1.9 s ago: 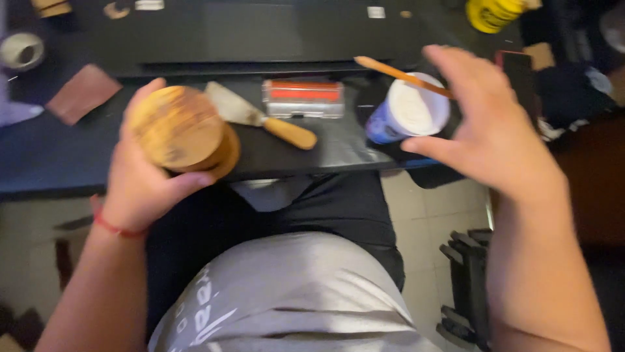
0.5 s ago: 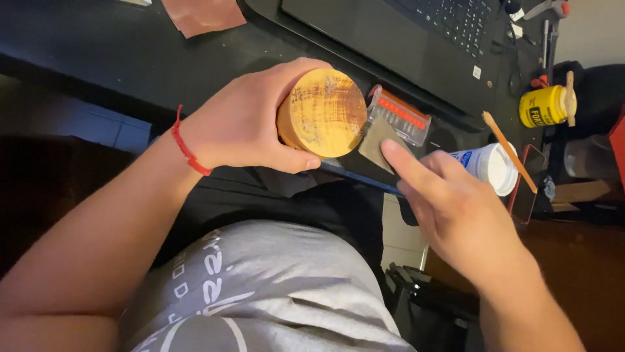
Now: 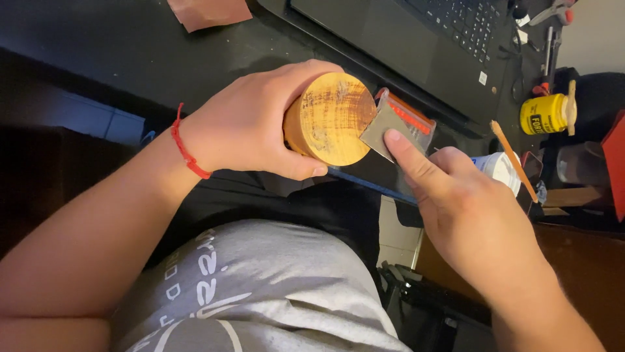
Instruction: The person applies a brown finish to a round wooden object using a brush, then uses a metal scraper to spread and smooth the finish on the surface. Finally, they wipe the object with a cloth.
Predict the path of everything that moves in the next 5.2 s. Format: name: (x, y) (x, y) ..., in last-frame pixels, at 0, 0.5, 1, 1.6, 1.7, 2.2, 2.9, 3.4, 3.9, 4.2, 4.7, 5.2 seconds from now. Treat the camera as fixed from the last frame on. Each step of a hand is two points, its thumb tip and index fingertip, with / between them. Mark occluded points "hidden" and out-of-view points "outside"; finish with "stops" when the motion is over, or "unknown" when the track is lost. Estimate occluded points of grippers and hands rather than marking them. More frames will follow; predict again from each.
metal scraper with wooden handle: (408, 154) (409, 164) (417, 158) (416, 159) (411, 155) (409, 156) (423, 155) (411, 155) (418, 147) (414, 158) (393, 144) (373, 147)
right hand: (421, 185)/(393, 137) (434, 209)/(396, 150) (444, 201)/(402, 145) (446, 201)/(402, 146) (439, 199)/(398, 143) (430, 201)/(397, 143) (473, 204)/(401, 142) (414, 191)/(399, 142) (440, 194)/(404, 135) (451, 205)/(401, 146) (431, 190)/(380, 130) (411, 192)/(357, 138)

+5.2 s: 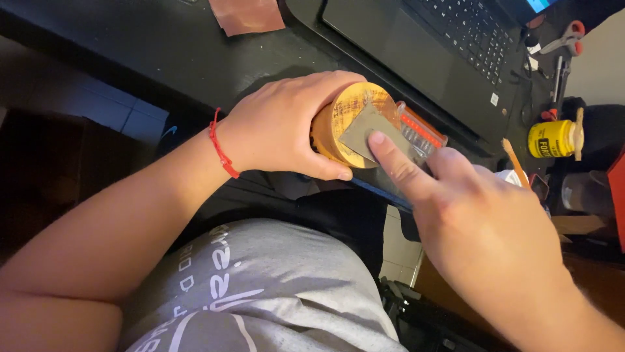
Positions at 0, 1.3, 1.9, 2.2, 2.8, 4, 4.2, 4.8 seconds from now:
round wooden object: (353, 125) (367, 123) (362, 123) (364, 124) (367, 123) stops
metal scraper with wooden handle: (396, 151) (444, 166) (431, 137) (426, 148) (467, 143) (405, 178) (404, 177) (401, 180)
left hand: (345, 175)/(366, 86) (347, 179)/(373, 82) (349, 180)/(372, 83) (351, 179)/(373, 84) (353, 179)/(371, 85) stops
right hand: (429, 197)/(381, 142) (457, 192)/(455, 149) (461, 148)/(416, 123) (469, 158)/(438, 151) (537, 146)/(484, 110) (415, 203)/(412, 145) (412, 200)/(410, 144) (404, 208)/(409, 147)

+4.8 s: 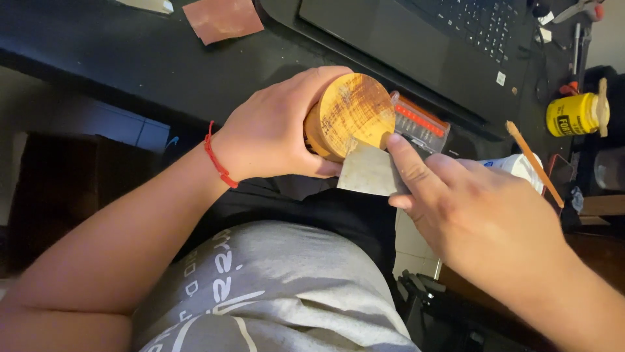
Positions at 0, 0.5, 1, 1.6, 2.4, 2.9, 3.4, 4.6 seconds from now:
metal scraper with wooden handle: (391, 175) (435, 169) (405, 162) (407, 165) (441, 148) (429, 153) (423, 158) (471, 154)
left hand: (343, 173)/(351, 78) (343, 177)/(352, 80) (359, 168)/(350, 77) stops
right hand: (396, 204)/(396, 140) (457, 181)/(449, 141) (425, 205)/(410, 153) (433, 216)/(414, 155) (504, 182)/(436, 138) (475, 193)/(423, 148) (472, 198)/(421, 153) (537, 180)/(465, 146)

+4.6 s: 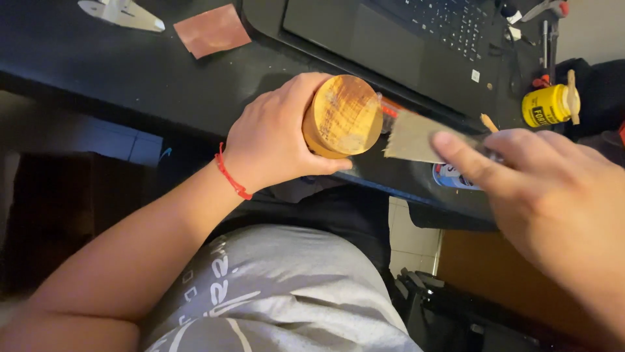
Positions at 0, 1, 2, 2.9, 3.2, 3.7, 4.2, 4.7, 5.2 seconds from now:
metal scraper with wooden handle: (451, 147) (396, 97) (402, 101) (390, 102) stops
left hand: (346, 168)/(332, 82) (335, 172)/(347, 89) stops
right hand: (511, 167)/(445, 140) (455, 135)/(383, 89) (461, 139)/(387, 99) (430, 138)/(385, 90) (425, 134)/(381, 93) (426, 137)/(378, 93) (423, 141)/(379, 96) (414, 148)/(377, 94) (420, 149)/(381, 95)

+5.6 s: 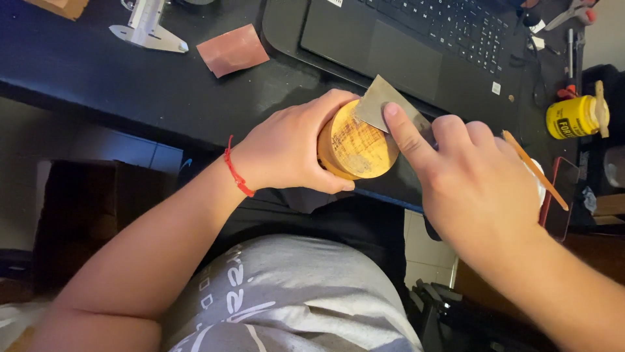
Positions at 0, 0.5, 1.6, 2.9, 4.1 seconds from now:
metal scraper with wooden handle: (402, 115) (414, 113) (399, 117) (451, 215) (422, 167)
left hand: (349, 190)/(361, 108) (351, 191)/(361, 106) (349, 189)/(360, 106) (355, 191)/(361, 94) (366, 197)/(371, 119)
right hand: (444, 157)/(394, 111) (456, 158)/(409, 105) (438, 162)/(396, 108) (466, 221)/(416, 198) (434, 187)/(416, 141)

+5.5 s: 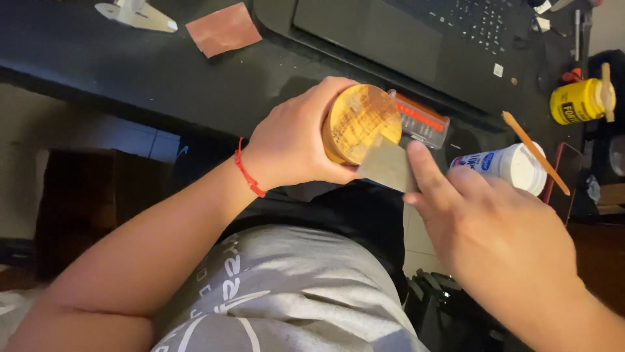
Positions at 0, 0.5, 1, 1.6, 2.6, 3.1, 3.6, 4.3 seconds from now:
round wooden object: (362, 124) (363, 126) (363, 125) (367, 126) (375, 126) (367, 104) (368, 106) (367, 113)
metal scraper with wooden handle: (404, 172) (392, 166) (396, 170) (394, 149) (406, 173) (398, 154) (379, 131) (408, 155)
left hand: (358, 174)/(360, 92) (359, 176)/(361, 93) (359, 176)/(360, 92) (377, 167)/(359, 91) (358, 174)/(384, 98) (366, 160)/(366, 68) (366, 154)/(362, 73) (373, 174)/(358, 73)
right hand: (413, 201)/(418, 148) (400, 193)/(407, 140) (408, 202)/(414, 147) (401, 178)/(413, 127) (415, 205)/(423, 150) (408, 185)/(416, 131) (388, 162)/(397, 109) (414, 184)/(420, 132)

